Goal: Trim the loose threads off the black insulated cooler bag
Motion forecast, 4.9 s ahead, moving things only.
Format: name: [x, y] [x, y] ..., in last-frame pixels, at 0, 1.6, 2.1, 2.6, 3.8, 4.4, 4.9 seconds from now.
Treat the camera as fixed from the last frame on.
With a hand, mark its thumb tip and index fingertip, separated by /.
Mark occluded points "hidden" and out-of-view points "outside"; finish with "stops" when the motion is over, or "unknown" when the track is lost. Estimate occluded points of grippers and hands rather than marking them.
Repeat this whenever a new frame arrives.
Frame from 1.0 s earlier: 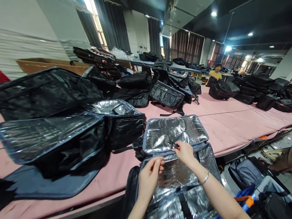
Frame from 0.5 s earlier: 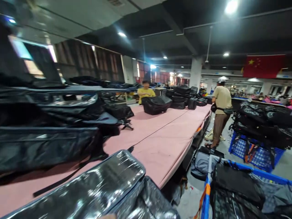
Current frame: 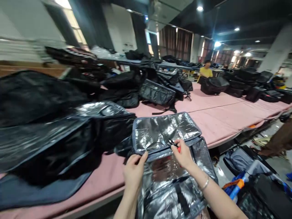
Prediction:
black cooler bag with silver lining: [170, 164] [170, 164] [165, 151] [167, 161] [173, 169] stops
red-handled thread snips: [176, 145] [168, 158] [173, 149] [173, 152] [166, 154] [164, 157] [165, 157]
right hand: [171, 147]/[173, 143] [166, 158]/[167, 159] [172, 153]/[172, 147] [177, 153]/[168, 153] [163, 158]/[163, 158] [165, 158]/[167, 155] [165, 159]/[166, 155]

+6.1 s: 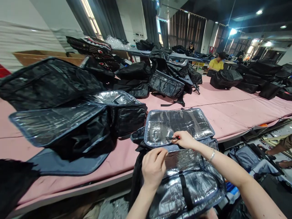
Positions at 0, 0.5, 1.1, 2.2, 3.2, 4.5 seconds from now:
black cooler bag with silver lining: [179, 159] [180, 158] [181, 157] [181, 156] [181, 155] [178, 152]
red-handled thread snips: [173, 139] [172, 139] [173, 137] [172, 136] [177, 138] [191, 133]
left hand: [163, 154]/[166, 151] [163, 146]/[164, 142] [165, 146]/[166, 144] [164, 144]/[167, 141] [166, 143]/[166, 145] [178, 140]/[179, 138]
right hand: [172, 142]/[173, 142] [171, 141]/[172, 142] [172, 141]/[172, 141] [171, 139]/[172, 139] [177, 137]/[177, 134] [193, 134]/[190, 134]

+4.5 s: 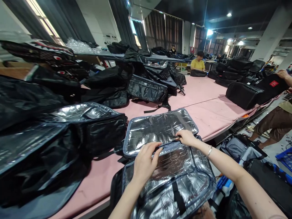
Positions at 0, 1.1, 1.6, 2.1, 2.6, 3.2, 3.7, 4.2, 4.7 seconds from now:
black cooler bag with silver lining: [164, 162] [161, 166] [161, 168] [161, 169] [161, 167] [161, 166] [158, 171] [160, 165] [160, 165]
red-handled thread snips: [177, 138] [178, 147] [178, 148] [174, 150] [175, 148] [183, 147] [180, 143] stops
right hand: [179, 139]/[176, 139] [181, 145]/[180, 146] [181, 148]/[181, 146] [177, 149]/[177, 147] [178, 147]/[178, 146] [186, 149]/[180, 149] [184, 144]/[180, 143] [182, 143]/[180, 143] [184, 142]/[182, 142]

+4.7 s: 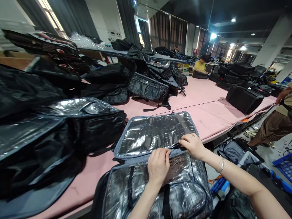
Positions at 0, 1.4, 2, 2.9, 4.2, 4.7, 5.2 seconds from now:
black cooler bag with silver lining: [157, 165] [158, 166] [159, 164] [160, 161] [158, 171] stops
red-handled thread snips: [177, 145] [170, 141] [171, 144] [183, 144] [185, 164] [186, 169] [196, 163]
left hand: [168, 152]/[169, 153] [158, 150]/[157, 150] [161, 152]/[161, 151] [159, 144]/[161, 143] [169, 161]/[167, 168] [169, 162]/[168, 170] [171, 163]/[168, 169]
right hand: [182, 143]/[180, 143] [170, 142]/[169, 142] [173, 141]/[172, 140] [177, 145]/[177, 141] [182, 168]/[181, 162] [182, 170]/[182, 165] [193, 163]/[193, 160]

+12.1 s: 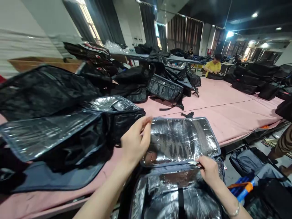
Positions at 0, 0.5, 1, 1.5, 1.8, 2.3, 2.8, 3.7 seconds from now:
black cooler bag with silver lining: [180, 170] [183, 162] [181, 175] [179, 187] [179, 186] [178, 187] [180, 182] [180, 182]
red-handled thread snips: [197, 164] [205, 171] [184, 155] [169, 154] [169, 152] [164, 153] [179, 145] [175, 147]
left hand: [150, 123]/[150, 118] [158, 117]/[157, 121] [145, 151]/[149, 153] [146, 158]/[152, 160] [146, 158]/[152, 160] [147, 158]/[153, 159] [149, 158]/[153, 156] [150, 157]/[153, 154]
right hand: [202, 165]/[197, 165] [208, 171]/[202, 171] [188, 158]/[183, 153] [175, 153]/[172, 152] [171, 154]/[170, 153] [170, 154]/[168, 154] [179, 146]/[179, 146] [176, 149]/[176, 147]

